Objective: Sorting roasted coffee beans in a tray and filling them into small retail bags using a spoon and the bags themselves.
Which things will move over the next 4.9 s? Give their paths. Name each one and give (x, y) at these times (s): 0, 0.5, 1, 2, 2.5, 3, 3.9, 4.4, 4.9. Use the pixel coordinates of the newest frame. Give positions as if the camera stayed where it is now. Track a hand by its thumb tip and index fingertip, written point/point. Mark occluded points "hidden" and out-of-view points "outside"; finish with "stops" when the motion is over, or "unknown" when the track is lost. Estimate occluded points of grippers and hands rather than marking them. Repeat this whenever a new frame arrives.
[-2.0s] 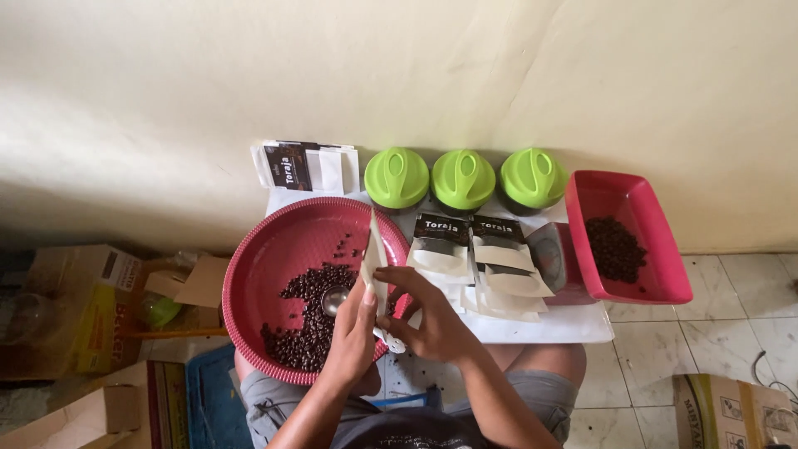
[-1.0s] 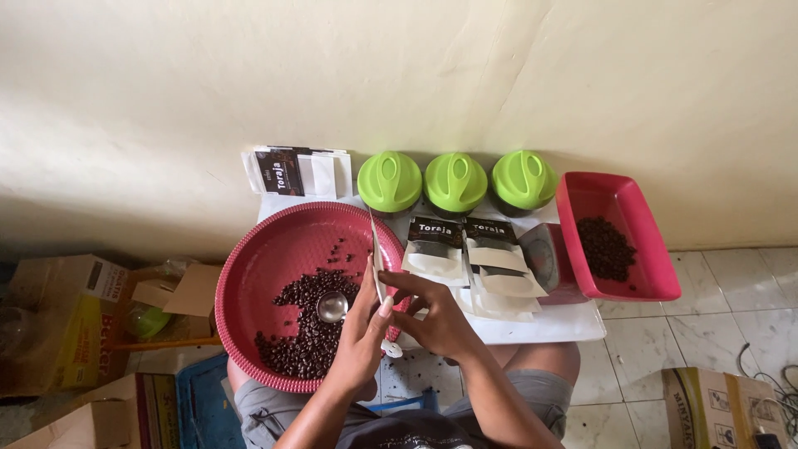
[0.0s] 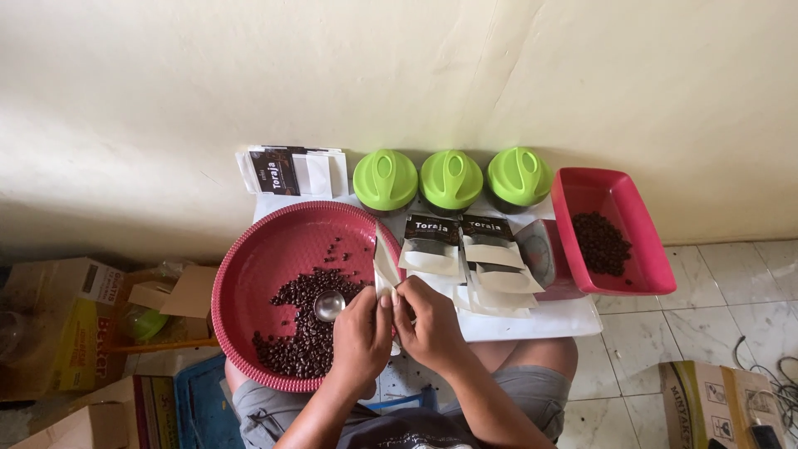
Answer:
white Toraja coffee pouch: (384, 266) (353, 270) (351, 271) (366, 266) (391, 256) (330, 281) (327, 281) (324, 294) (316, 294)
left hand: (385, 297)/(383, 317) (390, 297)/(377, 323) (387, 307)/(381, 326) (378, 296)/(375, 302) (379, 303)/(380, 307) (307, 282)/(354, 266) (333, 295)/(346, 263) (274, 299)/(302, 261) (264, 285)/(274, 236)
right hand: (394, 298)/(402, 310) (408, 297)/(410, 308) (413, 304)/(412, 316) (384, 304)/(389, 310) (405, 296)/(407, 307) (398, 294)/(384, 294) (377, 319)/(367, 306) (357, 334)/(358, 303) (334, 354)/(339, 327)

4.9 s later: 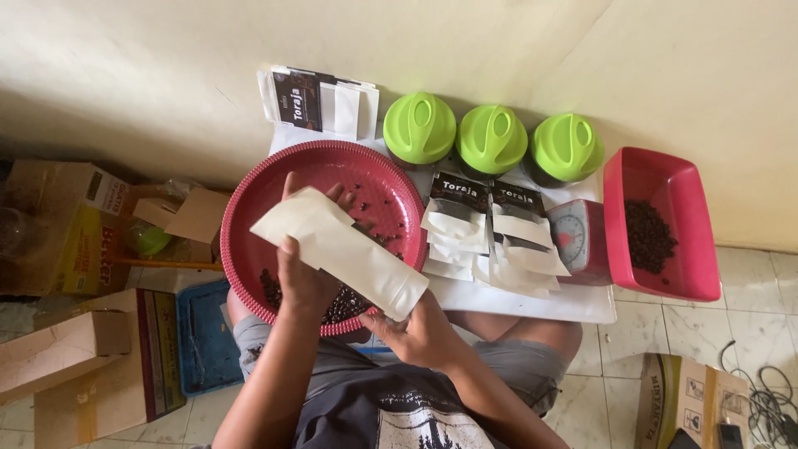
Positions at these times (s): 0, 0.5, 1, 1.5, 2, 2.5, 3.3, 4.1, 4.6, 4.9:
white Toraja coffee pouch: (340, 249) (345, 247) (372, 252) (410, 267) (437, 263) (456, 274) (449, 258) (394, 268) (329, 252) (293, 250)
pink rectangular plastic tub: (660, 224) (660, 224) (660, 224) (660, 224) (660, 224) (660, 224) (662, 217) (468, 223) (451, 204) (461, 188)
left hand: (286, 233)/(298, 177) (303, 209)/(349, 205) (334, 210)/(361, 211) (423, 310)/(408, 238) (437, 281)/(437, 229) (465, 318)/(443, 216) (475, 306)/(445, 215) (411, 320)/(405, 251) (365, 287)/(309, 203) (334, 281)/(263, 206)
right hand: (354, 316)/(361, 287) (392, 316)/(393, 304) (408, 282)/(406, 265) (421, 294)/(433, 257) (448, 281)/(461, 255) (735, 288)/(758, 298) (723, 295)/(716, 262) (499, 288)/(520, 231) (510, 227)/(505, 198) (508, 214)/(501, 185)

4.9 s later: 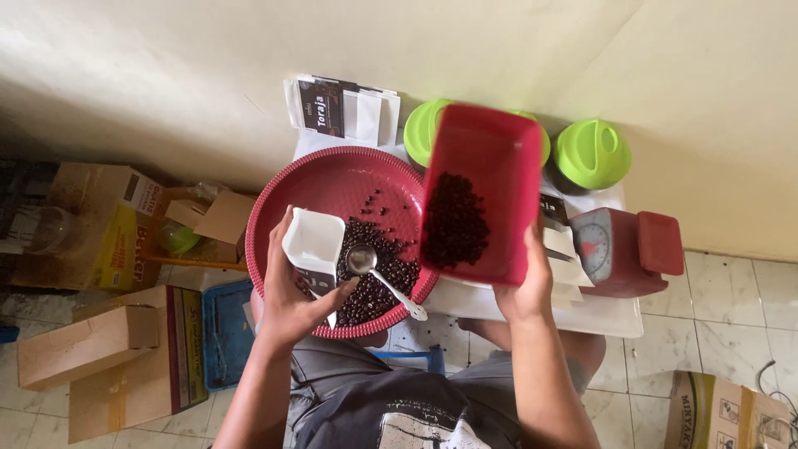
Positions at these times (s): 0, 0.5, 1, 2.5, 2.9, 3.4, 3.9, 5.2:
white Toraja coffee pouch: (314, 252) (322, 250) (334, 251) (366, 258) (375, 256) (371, 253) (370, 248) (369, 237)
pink rectangular plastic tub: (481, 195) (483, 204) (499, 203) (422, 155) (430, 153) (402, 155) (388, 156) (495, 149)
left hand: (353, 283)/(288, 209) (362, 282)/(296, 208) (373, 286)/(312, 211) (403, 290)/(352, 216) (413, 290)/(360, 211) (409, 286)/(355, 205) (405, 281)/(351, 202) (407, 267)/(343, 191)
right hand: (529, 221)/(523, 193) (531, 228)/(529, 203) (542, 230)/(542, 204) (462, 224)/(491, 156) (467, 231)/(499, 161) (437, 241)/(470, 164) (423, 247)/(458, 170) (495, 222)/(538, 182)

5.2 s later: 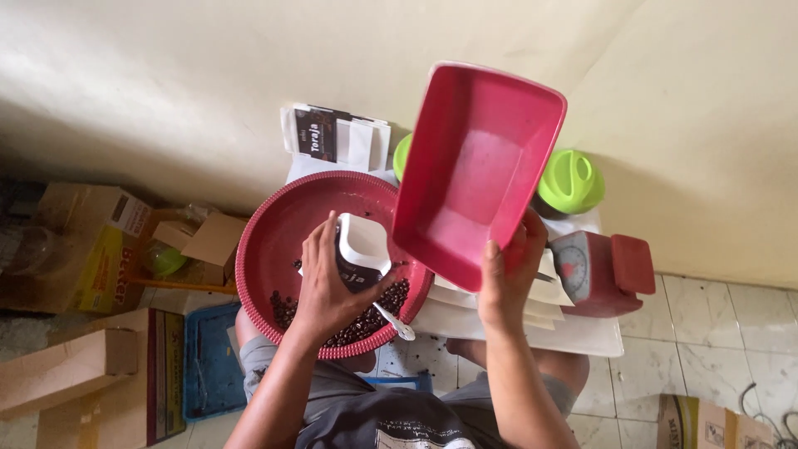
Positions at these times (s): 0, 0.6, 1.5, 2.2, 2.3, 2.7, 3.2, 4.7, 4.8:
white Toraja coffee pouch: (359, 256) (383, 257) (451, 291) (466, 300) (466, 301) (465, 301) (462, 304) (480, 331) (484, 325)
pink rectangular plastic tub: (476, 175) (591, 255) (660, 259) stops
left hand: (396, 285)/(336, 212) (416, 292)/(358, 215) (473, 337)/(440, 250) (486, 345)/(458, 262) (486, 346)/(457, 263) (484, 345)/(454, 263) (488, 340)/(447, 263) (418, 286)/(383, 247) (416, 285)/(384, 247)
right hand: (477, 241)/(517, 205) (629, 324)/(653, 291) (744, 319)/(708, 300) (745, 312)/(721, 300) (746, 311)/(716, 295) (746, 324)/(730, 309) (479, 341)/(489, 320) (506, 335)/(495, 330) (509, 336)/(497, 331)

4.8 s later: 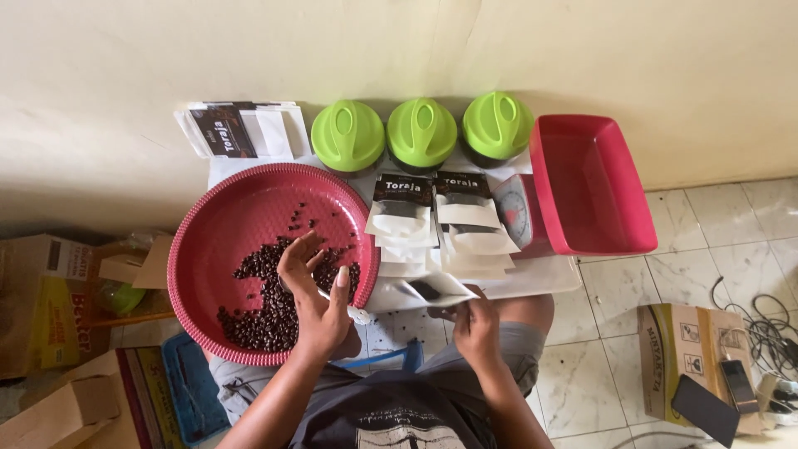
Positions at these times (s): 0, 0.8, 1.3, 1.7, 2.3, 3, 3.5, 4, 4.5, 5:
white Toraja coffee pouch: (435, 291) (382, 265) (378, 269) (368, 287) (369, 292) (364, 298) (361, 298) (366, 298) (369, 302) (374, 303)
left hand: (343, 272)/(301, 239) (383, 285)/(371, 277) (376, 283)/(367, 277) (365, 273)/(366, 273) (367, 274)/(367, 268) (369, 280)/(365, 276) (365, 280)/(360, 284) (370, 284)/(365, 289) (360, 287)/(351, 298) (364, 290)/(354, 295)
right hand: (461, 295)/(449, 294) (376, 285)/(379, 279) (382, 274)/(387, 290) (380, 282)/(382, 291) (372, 274)/(376, 283) (364, 276)/(368, 285) (379, 277)/(378, 282) (384, 282)/(385, 282) (387, 281)/(388, 283) (375, 285)/(379, 294)

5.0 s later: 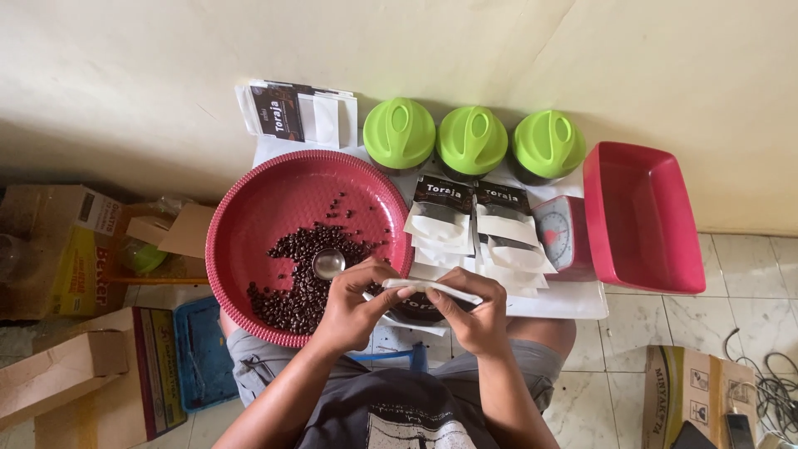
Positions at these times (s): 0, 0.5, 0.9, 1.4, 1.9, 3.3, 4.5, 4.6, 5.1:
white Toraja coffee pouch: (421, 304) (422, 303) (416, 302) (414, 298) (412, 296) (410, 309) (417, 295) (417, 295) (417, 283)
left hand: (413, 290)/(402, 294) (408, 295)/(398, 294) (404, 291)/(394, 290) (408, 291)/(395, 296) (408, 289)/(397, 295) (400, 298)/(388, 300) (390, 277)/(384, 286) (395, 282)/(387, 285) (407, 292)/(401, 276)
right hand: (426, 287)/(428, 296) (424, 286)/(426, 292) (417, 283)/(418, 291) (419, 287)/(424, 293) (431, 289)/(434, 292) (421, 297)/(423, 300) (462, 278)/(451, 286) (463, 277)/(451, 284) (435, 284)/(430, 284)

